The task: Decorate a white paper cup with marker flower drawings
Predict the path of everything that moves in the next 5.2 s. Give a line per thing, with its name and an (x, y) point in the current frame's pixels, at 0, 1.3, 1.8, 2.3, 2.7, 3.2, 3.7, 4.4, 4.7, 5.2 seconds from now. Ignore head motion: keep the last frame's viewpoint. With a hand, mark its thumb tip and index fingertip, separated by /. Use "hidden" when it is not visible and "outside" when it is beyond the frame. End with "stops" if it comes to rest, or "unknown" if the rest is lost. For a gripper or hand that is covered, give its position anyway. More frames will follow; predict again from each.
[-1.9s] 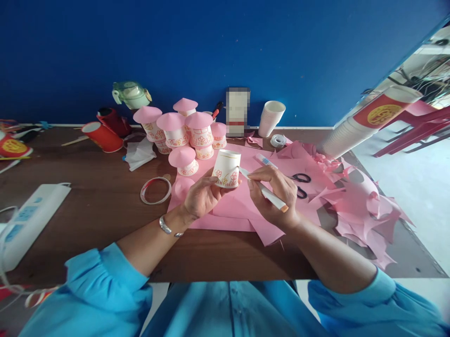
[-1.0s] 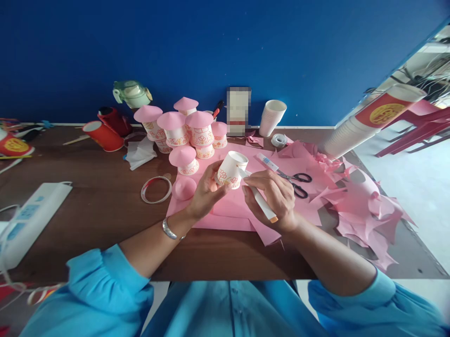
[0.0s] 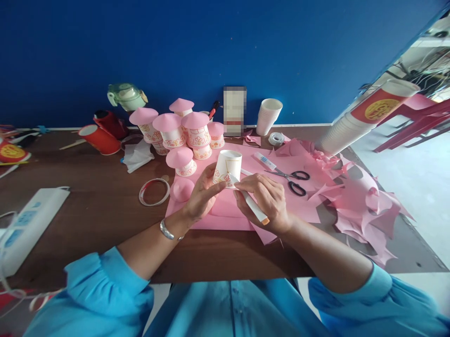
white patterned paper cup: (229, 168) (224, 168) (225, 169) (229, 173) (230, 177) (228, 177) (228, 177) (227, 178) (228, 178) (223, 176)
white marker with orange end: (250, 200) (257, 193) (258, 193) (251, 205) (248, 205) (253, 201) (252, 200) (247, 204) (245, 204) (245, 207)
left hand: (226, 182)/(225, 166) (216, 175)/(226, 166) (220, 179)/(227, 166) (231, 188)/(236, 171) (234, 194)/(235, 176) (238, 191)/(230, 174) (237, 189)/(227, 175) (238, 192)/(228, 177) (239, 191)/(227, 178) (238, 188)/(227, 177)
right hand: (239, 188)/(234, 190) (247, 184)/(240, 183) (247, 184)/(241, 183) (238, 193)/(232, 189) (235, 195)/(230, 192) (239, 189)/(235, 189) (239, 189)/(236, 190) (236, 192)/(231, 194) (235, 192)/(230, 194) (234, 195)/(229, 198)

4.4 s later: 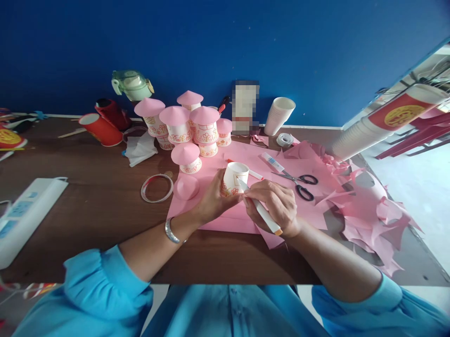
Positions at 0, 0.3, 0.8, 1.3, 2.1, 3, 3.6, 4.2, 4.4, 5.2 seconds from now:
left hand: (247, 193)/(236, 177) (248, 193)/(235, 178) (248, 190)/(236, 178) (251, 190)/(236, 181) (251, 192)/(236, 180) (247, 191)/(237, 176) (248, 189)/(235, 176) (241, 187)/(234, 171) stops

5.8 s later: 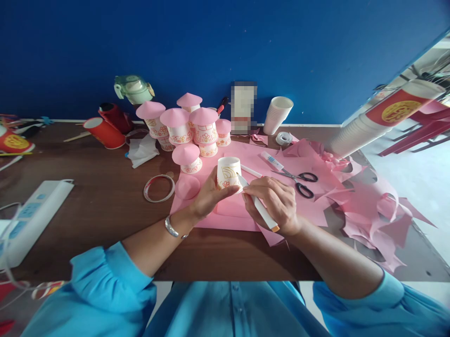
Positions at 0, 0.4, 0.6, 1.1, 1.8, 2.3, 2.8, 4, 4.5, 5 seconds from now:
white marker with orange end: (258, 204) (257, 204) (257, 204) (255, 205) (258, 204) (256, 206) (260, 204) (263, 204) (253, 212) (253, 210)
left hand: (239, 186)/(237, 169) (239, 189)/(237, 171) (238, 189)/(237, 169) (237, 186)/(236, 167) (239, 189)/(239, 177) (238, 186)/(237, 174) (239, 189)/(238, 182) (237, 187)/(238, 175) (237, 187)/(235, 169) (242, 189)/(234, 172)
right hand: (246, 190)/(244, 193) (243, 190)/(242, 192) (245, 189)/(243, 192) (245, 191)/(242, 196) (245, 189)/(244, 192) (246, 192)/(242, 196) (248, 190)/(244, 190) (251, 191)/(247, 194) (241, 198)/(238, 201) (241, 196)/(237, 199)

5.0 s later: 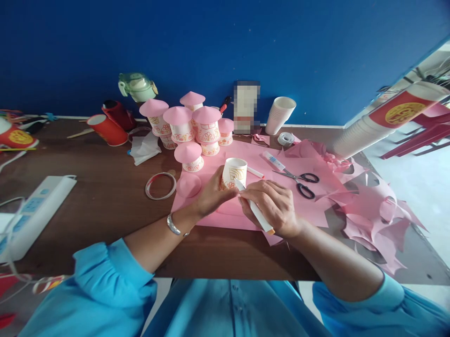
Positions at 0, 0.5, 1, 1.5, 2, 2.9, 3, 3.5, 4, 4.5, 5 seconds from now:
white marker with orange end: (255, 209) (262, 201) (282, 190) (277, 189) (271, 194) (260, 204) (259, 205) (268, 199) (262, 203) (269, 203) (269, 199)
right hand: (243, 194)/(239, 198) (251, 189)/(248, 192) (264, 179)/(266, 187) (265, 179)/(264, 186) (259, 182)/(256, 186) (249, 190)/(247, 197) (248, 191)/(246, 197) (255, 185)/(253, 190) (251, 189)/(248, 196) (256, 189)/(253, 194) (256, 184)/(254, 189)

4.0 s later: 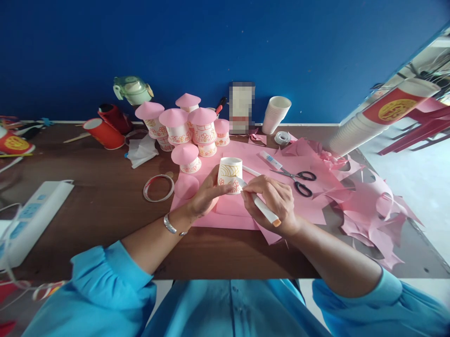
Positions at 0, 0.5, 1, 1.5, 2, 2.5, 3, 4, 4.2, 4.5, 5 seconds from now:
right hand: (247, 188)/(245, 195) (252, 188)/(248, 194) (252, 184)/(250, 189) (249, 188)/(245, 193) (245, 193)/(240, 198) (251, 185)/(249, 191) (248, 187)/(245, 195) (251, 187)/(249, 192) (250, 187)/(248, 191) (248, 188)/(244, 194) (240, 194)/(238, 200)

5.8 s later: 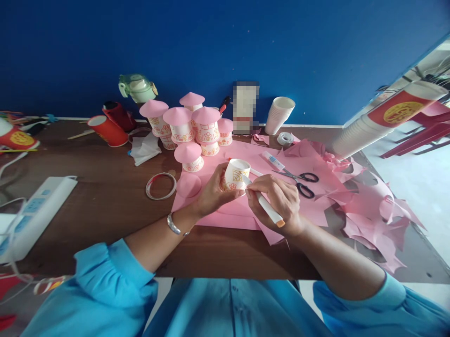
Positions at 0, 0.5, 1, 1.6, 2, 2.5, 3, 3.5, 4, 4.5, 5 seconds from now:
white marker with orange end: (263, 202) (256, 206) (263, 202) (257, 206) (261, 206) (269, 171) (259, 173) (257, 174) (255, 178) (260, 205) (263, 206)
left hand: (247, 190)/(236, 169) (249, 192)/(235, 167) (246, 193)/(235, 170) (248, 194)/(235, 169) (241, 186)/(236, 165) (236, 181)/(233, 164) (234, 179)/(228, 163) (243, 188)/(237, 169) (242, 183)/(240, 170) (241, 185)/(235, 170) (245, 187)/(234, 171)
right hand: (252, 188)/(247, 193) (245, 192)/(242, 198) (253, 188)/(248, 194) (246, 192)/(243, 198) (247, 196)/(245, 193) (257, 172)/(252, 164) (247, 177)/(245, 165) (241, 182)/(244, 167) (246, 182)/(239, 169) (248, 193)/(245, 193) (252, 192)/(249, 195)

